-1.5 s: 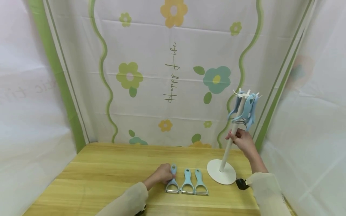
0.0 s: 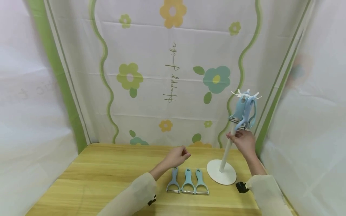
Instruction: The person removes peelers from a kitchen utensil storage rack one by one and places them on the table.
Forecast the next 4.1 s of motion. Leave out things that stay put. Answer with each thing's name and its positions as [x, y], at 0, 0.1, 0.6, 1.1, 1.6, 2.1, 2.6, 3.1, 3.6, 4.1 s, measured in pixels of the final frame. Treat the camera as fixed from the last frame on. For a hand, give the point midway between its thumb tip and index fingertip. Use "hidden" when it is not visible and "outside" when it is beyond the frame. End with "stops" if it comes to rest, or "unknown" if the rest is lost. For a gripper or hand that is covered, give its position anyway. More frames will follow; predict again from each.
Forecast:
light aqua peeler: [239, 111] [239, 111] [239, 111] [239, 111] [236, 110] [237, 111] [234, 114] [227, 117] [221, 123] [212, 131]
left hand: [190, 157] [196, 154] [217, 135] [231, 115] [241, 108] [241, 107] [239, 111] [232, 116] [226, 122] [218, 129]

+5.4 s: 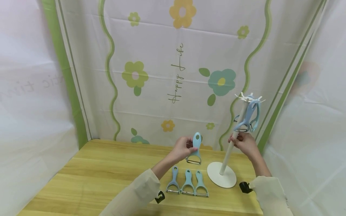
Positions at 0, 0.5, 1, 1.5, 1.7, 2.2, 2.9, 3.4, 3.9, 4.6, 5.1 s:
light aqua peeler: [195, 148] [187, 154] [179, 158] [172, 161] [168, 162] [161, 168] [162, 174] [163, 176] [164, 178] [163, 185] [163, 185]
left hand: [198, 150] [189, 156] [181, 161] [173, 165] [169, 166] [161, 170] [159, 179] [160, 179] [160, 177] [165, 165] [189, 155]

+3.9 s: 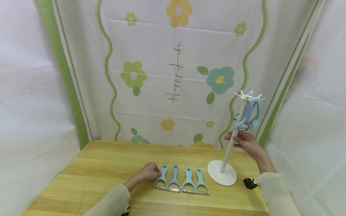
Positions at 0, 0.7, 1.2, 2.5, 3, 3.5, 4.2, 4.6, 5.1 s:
light aqua peeler: [162, 178] [156, 185] stops
periwinkle blue peeler: [247, 116] [247, 116] [247, 116] [244, 116] [242, 118] [242, 117] [236, 117] [227, 120] [220, 124]
left hand: [160, 176] [166, 164] [189, 154] [245, 111] [248, 113] [248, 112] [243, 113] [232, 117] [225, 121]

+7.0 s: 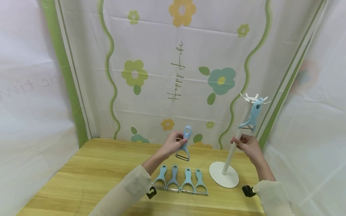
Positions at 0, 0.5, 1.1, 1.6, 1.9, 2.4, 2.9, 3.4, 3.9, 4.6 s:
periwinkle blue peeler: [185, 143] [176, 148] [165, 153] [159, 159] [155, 162] [148, 163] [145, 168] [147, 172] [147, 175] [150, 178]
left hand: [188, 142] [178, 146] [167, 152] [161, 157] [156, 160] [150, 165] [147, 171] [146, 172] [145, 173] [148, 161]

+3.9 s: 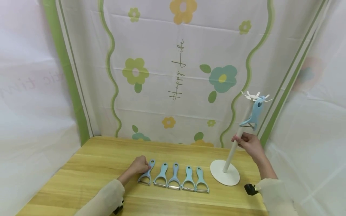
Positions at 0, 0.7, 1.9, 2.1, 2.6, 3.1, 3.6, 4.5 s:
left hand: [146, 171] [149, 159] [175, 151] [183, 146] [200, 137] [217, 128] [231, 122] [250, 110]

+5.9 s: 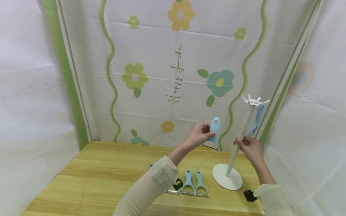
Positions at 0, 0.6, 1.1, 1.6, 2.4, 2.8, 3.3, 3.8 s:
light aqua peeler: [213, 133] [199, 141] [185, 146] [174, 149] [158, 154] [150, 158] [138, 163] [133, 168]
left hand: [217, 134] [201, 142] [186, 146] [175, 150] [159, 155] [150, 158] [138, 164] [134, 168]

